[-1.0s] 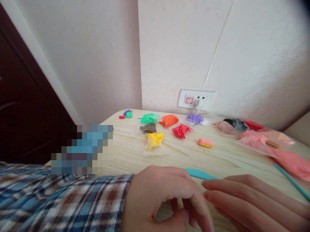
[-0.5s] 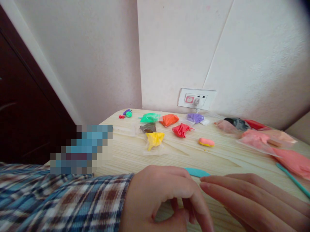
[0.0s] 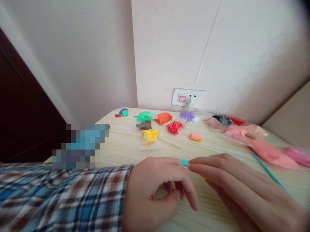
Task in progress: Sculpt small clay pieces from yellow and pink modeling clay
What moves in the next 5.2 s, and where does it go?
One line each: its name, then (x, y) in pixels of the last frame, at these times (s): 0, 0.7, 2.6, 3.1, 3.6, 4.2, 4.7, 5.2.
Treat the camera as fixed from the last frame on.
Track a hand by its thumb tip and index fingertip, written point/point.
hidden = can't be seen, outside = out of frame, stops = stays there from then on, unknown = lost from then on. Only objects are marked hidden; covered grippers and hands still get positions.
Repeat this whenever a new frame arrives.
small yellow clay ball: (204, 178) (192, 167) (189, 177) (189, 177) (185, 173) (181, 180) (181, 168) (180, 174)
flat teal plastic clay knife: (185, 162) (185, 162) (185, 162) (185, 162) (185, 162) (203, 169) (208, 176) (207, 177)
left hand: (179, 192)/(196, 217) (191, 187)/(196, 173) (194, 174)/(194, 177) (193, 173)/(193, 176) (192, 180)/(196, 172) (195, 168)/(195, 189) (189, 171)/(208, 185) (195, 185)/(200, 189)
right hand: (221, 187)/(191, 175) (191, 171)/(187, 168) unknown

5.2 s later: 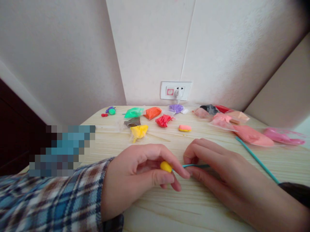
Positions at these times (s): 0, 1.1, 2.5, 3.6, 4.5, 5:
small yellow clay ball: (166, 167) (170, 185) (172, 185) (168, 164) stops
flat teal plastic clay knife: (195, 166) (182, 159) (183, 160) stops
left hand: (181, 176)/(186, 179) (190, 205)/(186, 202) (188, 176)/(196, 194) (182, 174)/(190, 176) (179, 174)/(176, 174) (180, 170)/(188, 184)
right hand: (190, 165)/(190, 175) (199, 167)/(186, 171) (197, 167)/(186, 175) (197, 167)/(188, 177) (201, 172)/(185, 176) (201, 173)/(187, 177)

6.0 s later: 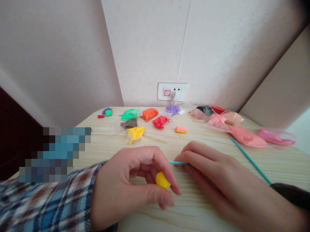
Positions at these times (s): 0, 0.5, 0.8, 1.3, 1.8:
small yellow clay ball: (163, 180) (162, 172) (164, 173) (164, 180) (166, 180)
left hand: (184, 199)/(175, 190) (177, 180)/(187, 186) (173, 169)/(181, 181) (180, 192)/(176, 189) (177, 190)/(179, 192)

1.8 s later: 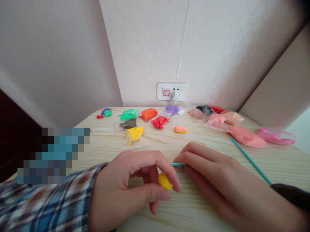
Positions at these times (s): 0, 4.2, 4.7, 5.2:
small yellow clay ball: (165, 181) (170, 191) stops
flat teal plastic clay knife: (180, 164) hidden hidden (177, 193)
left hand: (176, 191)/(178, 193) (167, 191)/(176, 187) (168, 189)/(176, 186) (167, 192)/(176, 188)

